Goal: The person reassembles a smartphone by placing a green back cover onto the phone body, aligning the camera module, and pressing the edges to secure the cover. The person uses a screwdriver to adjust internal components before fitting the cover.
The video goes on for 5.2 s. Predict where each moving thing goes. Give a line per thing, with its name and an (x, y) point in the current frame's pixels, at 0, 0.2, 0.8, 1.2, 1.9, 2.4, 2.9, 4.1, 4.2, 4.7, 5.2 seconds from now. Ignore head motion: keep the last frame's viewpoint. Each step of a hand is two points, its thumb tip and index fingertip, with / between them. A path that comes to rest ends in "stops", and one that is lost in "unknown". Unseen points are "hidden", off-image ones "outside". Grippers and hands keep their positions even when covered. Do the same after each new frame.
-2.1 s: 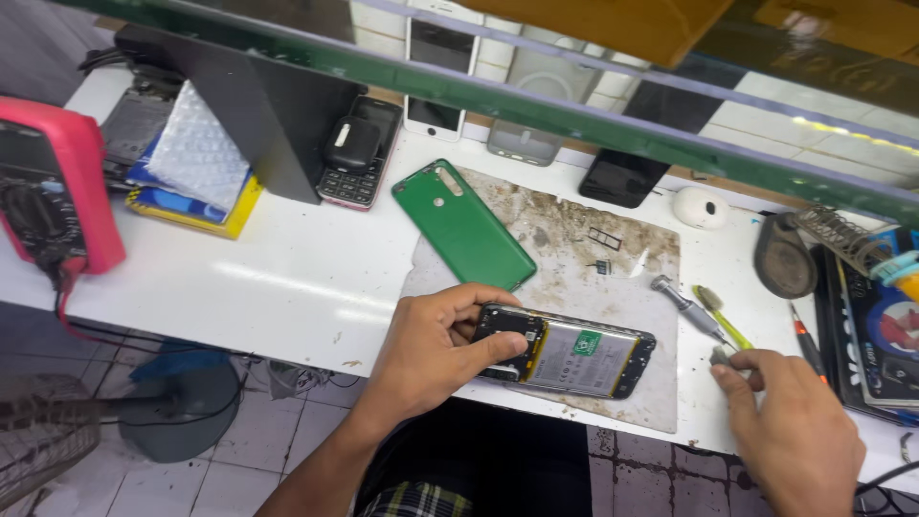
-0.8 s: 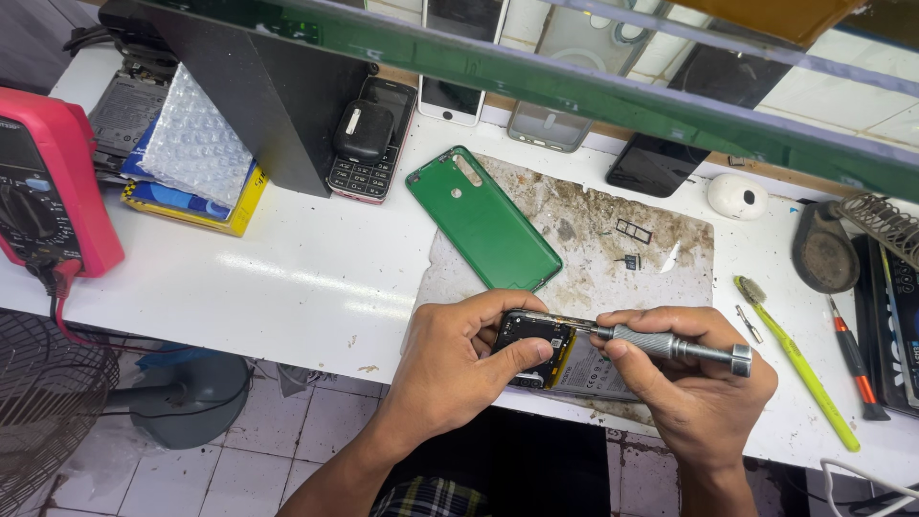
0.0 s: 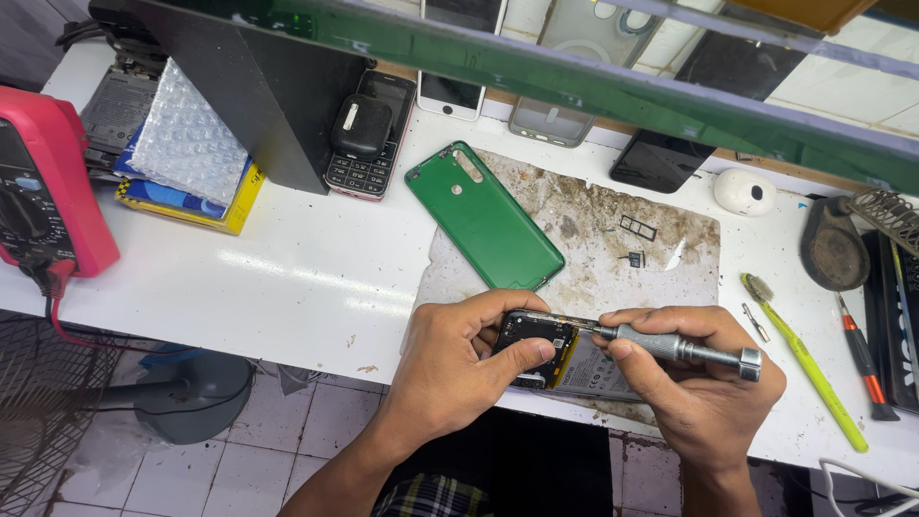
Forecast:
opened smartphone body: (577, 359) (577, 359) (587, 360) (592, 361) (584, 361) (585, 364) (592, 363) (591, 362) (595, 368) (616, 367) (602, 366)
silver precision screwdriver: (669, 348) (669, 346) (734, 351) (760, 354) (650, 334) (654, 343) (743, 365) (788, 315) stops
left hand: (550, 349)/(546, 316) (550, 350)/(546, 317) (544, 349)/(545, 318) (541, 341)/(542, 316) (542, 343)/(540, 312) (540, 347)/(538, 313) (541, 340)/(542, 312) (539, 337)/(531, 285) (542, 337)/(527, 260) (545, 381)/(528, 296) (462, 298)/(459, 265)
right hand: (621, 340)/(641, 319) (620, 339)/(642, 319) (681, 340)/(704, 325) (719, 346)/(742, 333) (613, 336)/(626, 313) (617, 344)/(632, 323) (692, 351)/(714, 337) (576, 410)/(598, 338) (581, 410)/(602, 342) (605, 416)/(610, 338) (616, 269)/(612, 251)

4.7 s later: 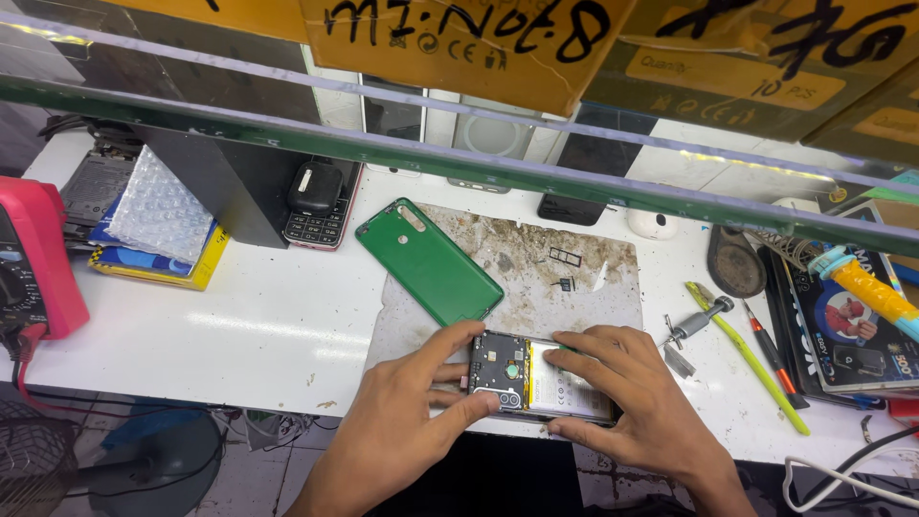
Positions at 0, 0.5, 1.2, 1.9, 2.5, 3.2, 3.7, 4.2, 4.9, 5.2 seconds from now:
opened smartphone body: (546, 376) (527, 380) stops
green phone back cover: (429, 264) (429, 264) (436, 300) (443, 350) (458, 360) stops
left hand: (490, 399)/(472, 324) (412, 331)/(408, 301) (406, 352)/(325, 251) (468, 405)/(439, 281) (483, 432)/(454, 282) (490, 429)/(453, 278) (485, 439)/(461, 281) (483, 434)/(470, 281) (491, 431)/(466, 274) (492, 433)/(459, 272)
right hand: (554, 430)/(550, 356) (549, 294)/(545, 279) (472, 368)/(493, 269) (587, 292)/(593, 282) (502, 330)/(507, 323) (566, 294)/(580, 270) (481, 326)/(513, 295) (486, 308)/(516, 274) (481, 302)/(512, 280) (478, 302)/(499, 280)

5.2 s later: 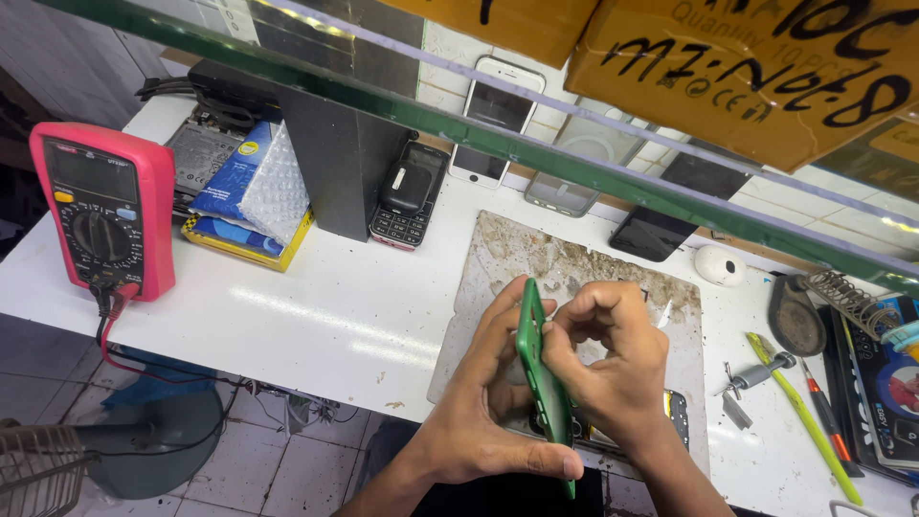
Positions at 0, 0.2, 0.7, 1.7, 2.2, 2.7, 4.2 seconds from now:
green phone back cover: (544, 382) (542, 377) (539, 386) (532, 375) (535, 369) (532, 363) (528, 376)
left hand: (579, 466)/(541, 294) (568, 453)/(531, 285) (564, 453)/(521, 280) (556, 450)/(508, 276) (567, 449)/(511, 274) (564, 438)/(503, 275) (551, 450)/(508, 276)
right hand: (550, 326)/(578, 308) (546, 325)/(578, 312) (655, 310)/(649, 295) (551, 387)/(544, 389) (548, 388)/(556, 400) (568, 405)/(556, 398) (614, 291)/(613, 282)

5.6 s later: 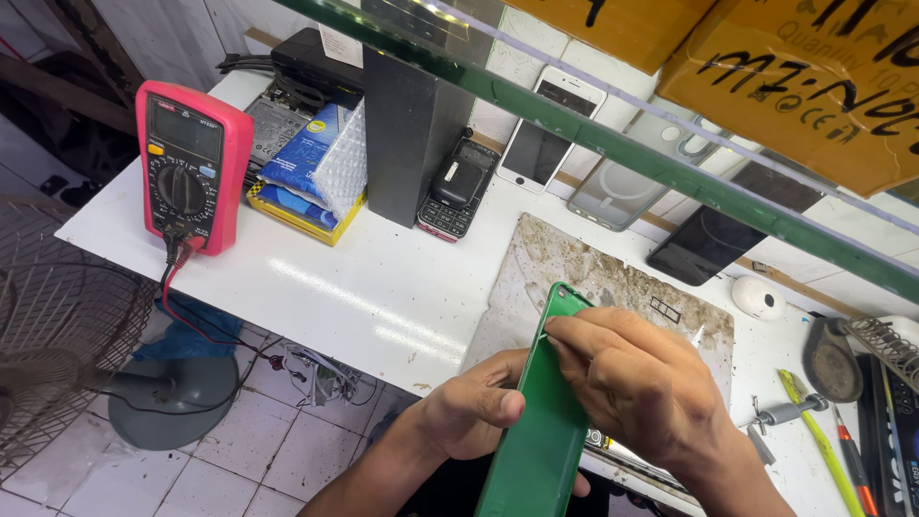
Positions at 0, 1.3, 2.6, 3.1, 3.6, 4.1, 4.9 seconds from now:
green phone back cover: (546, 414) (563, 471) (592, 396) stops
left hand: (508, 397)/(583, 389) (516, 375)/(609, 436) (596, 453)/(586, 336) (597, 451)/(585, 339) (590, 448)/(575, 334) stops
right hand: (553, 351)/(604, 367) (597, 403)/(594, 389) (645, 396)/(639, 389) (645, 400)/(648, 384) (650, 431)/(653, 414) (646, 449)/(652, 434) (689, 407)/(681, 389)

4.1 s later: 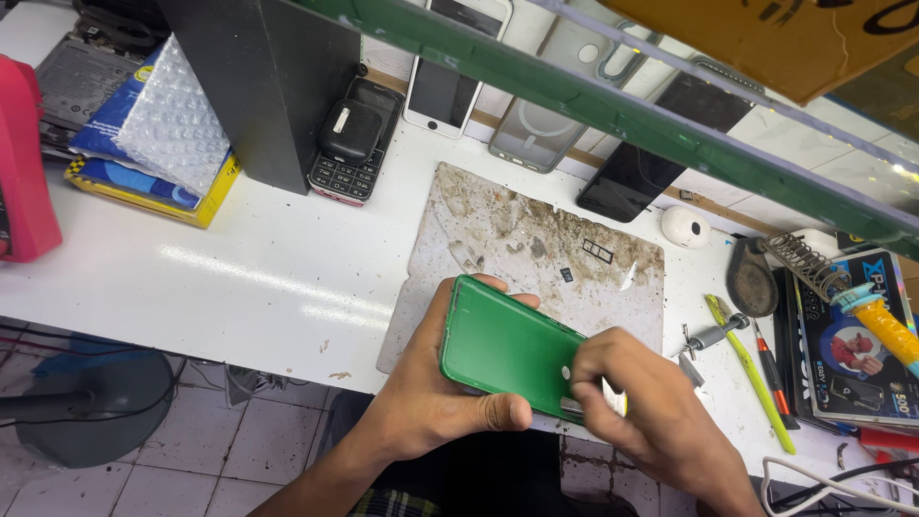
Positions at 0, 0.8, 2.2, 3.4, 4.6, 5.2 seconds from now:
right hand: (583, 394)/(588, 379) (623, 344)/(614, 328) (571, 343)/(617, 324) (571, 335)/(619, 319) (580, 336)/(602, 311) (574, 337)/(592, 308)

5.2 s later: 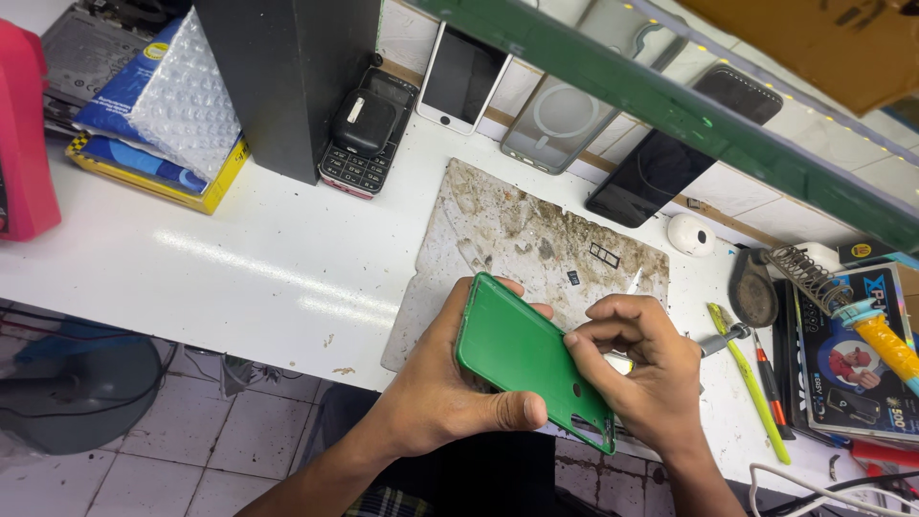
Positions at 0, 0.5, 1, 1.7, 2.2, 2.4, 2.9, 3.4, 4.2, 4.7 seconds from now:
green phone back cover: (534, 362) (536, 367) (535, 369) (532, 361) (533, 361) (534, 360) (527, 358) (532, 380) stops
left hand: (536, 415)/(523, 297) (548, 436)/(523, 304) (546, 435)/(518, 312) (539, 411)/(513, 303) (536, 410)/(512, 301) (536, 409)/(513, 300) (536, 405)/(508, 290) (530, 336)/(530, 323) (503, 343)/(519, 345) (500, 338)/(522, 334)
right hand: (577, 342)/(597, 314) (567, 338)/(568, 322) (558, 339)/(561, 337) (556, 338)/(560, 334) (572, 343)/(563, 328) (565, 343)/(560, 329) (559, 334)/(560, 328) (553, 339)/(558, 327) (548, 344)/(566, 337) (564, 344)/(561, 328)

